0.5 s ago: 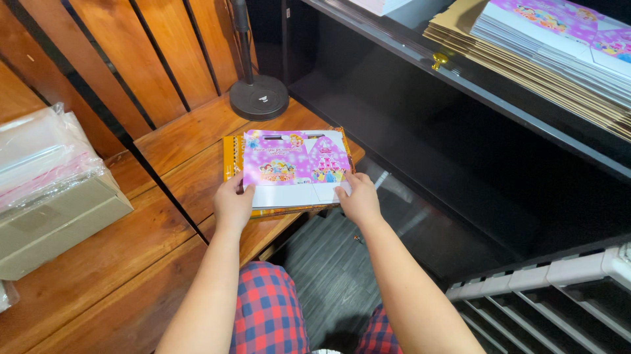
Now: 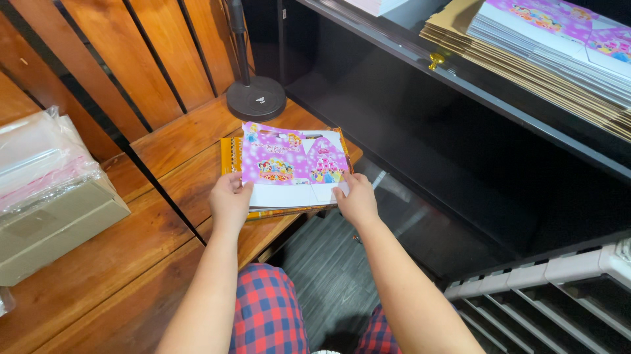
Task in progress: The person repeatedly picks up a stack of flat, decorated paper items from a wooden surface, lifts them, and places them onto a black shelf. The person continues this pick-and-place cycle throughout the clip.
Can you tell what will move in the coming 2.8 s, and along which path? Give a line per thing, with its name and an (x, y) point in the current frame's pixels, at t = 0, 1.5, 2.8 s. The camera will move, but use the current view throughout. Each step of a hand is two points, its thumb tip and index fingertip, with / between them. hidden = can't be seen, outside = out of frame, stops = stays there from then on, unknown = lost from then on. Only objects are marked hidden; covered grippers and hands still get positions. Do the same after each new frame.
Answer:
flat purple princess-print paper box: (294, 167) (288, 153) outside
left hand: (250, 185)/(241, 176) (236, 178)/(222, 161) (544, 9)/outside
right hand: (335, 189)/(345, 173) (349, 183)/(352, 159) outside

